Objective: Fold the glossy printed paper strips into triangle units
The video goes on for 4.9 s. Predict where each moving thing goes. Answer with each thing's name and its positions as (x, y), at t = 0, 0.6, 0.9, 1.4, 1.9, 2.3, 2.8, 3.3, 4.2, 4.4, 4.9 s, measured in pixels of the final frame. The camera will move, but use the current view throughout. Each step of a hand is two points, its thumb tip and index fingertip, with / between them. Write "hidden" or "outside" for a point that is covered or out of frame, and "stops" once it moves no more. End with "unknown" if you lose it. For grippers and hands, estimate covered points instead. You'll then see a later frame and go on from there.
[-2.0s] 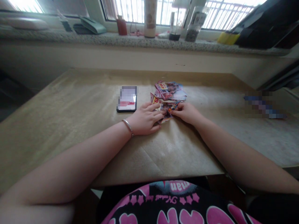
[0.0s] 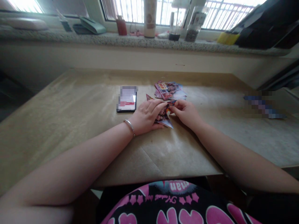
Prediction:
left hand: (166, 128)/(167, 104) (160, 120)/(165, 94) (162, 119)/(163, 94) (162, 114)/(162, 99) (163, 113)/(163, 106) (164, 111)/(163, 107) (164, 111)/(163, 104) (164, 110)/(162, 106) (162, 109)/(161, 109) stops
right hand: (168, 107)/(174, 111) (170, 108)/(169, 107) (170, 107)/(170, 107) (164, 111)/(168, 103) (166, 110)/(168, 106) (167, 111)/(169, 109) (168, 110)/(169, 108) (168, 110)/(169, 109) (169, 110)/(172, 112) (170, 110)/(171, 109) (167, 112)/(170, 113)

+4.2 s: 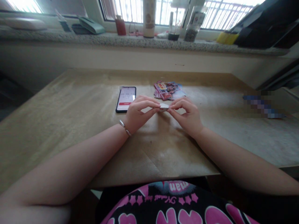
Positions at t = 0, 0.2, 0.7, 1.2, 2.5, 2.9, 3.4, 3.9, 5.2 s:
left hand: (161, 109)/(160, 109) (160, 109)/(160, 108) (161, 110)/(161, 110) (161, 110)/(160, 111) (161, 112)/(159, 115) (161, 113)/(159, 115) (162, 114)/(160, 115) (160, 112)/(157, 115) (162, 110)/(158, 113)
right hand: (168, 109)/(171, 112) (168, 110)/(170, 109) (166, 111)/(168, 113) (167, 112)/(166, 114) (165, 114)/(165, 116) (165, 114)/(164, 115) (165, 113)/(164, 115) (168, 112)/(166, 114) (166, 111)/(166, 111)

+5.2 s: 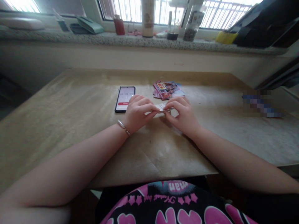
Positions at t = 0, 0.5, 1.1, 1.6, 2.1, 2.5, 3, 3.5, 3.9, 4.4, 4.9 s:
folded glossy printed paper: (160, 108) (160, 108) (159, 109) (159, 108) (158, 106) (156, 106) (157, 104) (154, 100) (155, 102) (155, 106) (154, 106)
left hand: (161, 110)/(157, 112) (158, 112)/(155, 111) (154, 111)/(153, 109) (149, 109)/(150, 109) (149, 108)/(151, 107) (148, 110)/(146, 108) (147, 108)/(139, 103) (146, 103)/(141, 102) (148, 105)/(143, 105) (154, 108)/(150, 109) (156, 110)/(152, 107)
right hand: (165, 111)/(165, 111) (167, 110)/(167, 112) (169, 109)/(169, 111) (169, 111)/(168, 110) (170, 109)/(168, 111) (164, 112)/(169, 110) (162, 111)/(168, 107) (155, 106)/(156, 106) (159, 106)/(160, 105) (156, 108)/(158, 110) (155, 111)/(157, 110)

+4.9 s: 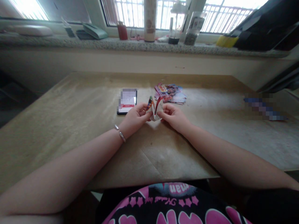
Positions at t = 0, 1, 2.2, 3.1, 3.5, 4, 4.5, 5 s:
folded glossy printed paper: (156, 109) (155, 106) (156, 109) (154, 113) (155, 114) stops

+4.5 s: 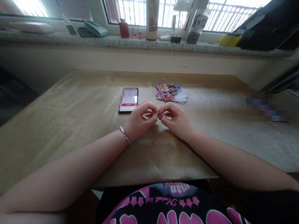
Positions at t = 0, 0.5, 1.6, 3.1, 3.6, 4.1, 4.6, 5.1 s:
left hand: (156, 114)/(157, 114) (157, 113)/(158, 113) (162, 111)/(157, 110) (154, 116)/(157, 107) (156, 116)/(158, 112) (156, 116)/(156, 113) (155, 116)/(158, 109) (158, 118)/(157, 108)
right hand: (160, 117)/(160, 114) (160, 114)/(161, 114) (157, 111)/(161, 108) (160, 113)/(157, 105) (160, 112)/(158, 109) (160, 112)/(159, 107) (157, 119)/(159, 114) (158, 122)/(159, 114)

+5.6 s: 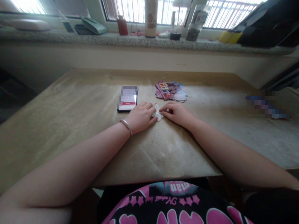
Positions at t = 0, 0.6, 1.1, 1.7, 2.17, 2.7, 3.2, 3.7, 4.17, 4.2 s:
left hand: (157, 118)/(155, 113) (153, 115)/(155, 113) (150, 115)/(156, 111) (148, 118)/(157, 116) (149, 121)/(157, 116) (149, 122)/(159, 117) (148, 122)/(159, 117) (149, 122)/(158, 115) (149, 123)/(159, 118) (149, 123)/(159, 118)
right hand: (162, 113)/(159, 112) (160, 113)/(157, 109) (158, 116)/(156, 109) (160, 112)/(158, 110) (159, 113)/(158, 111) (159, 112)/(154, 107) (159, 110)/(153, 104) (163, 114)/(157, 112) (167, 117)/(158, 115) (167, 117)/(158, 115)

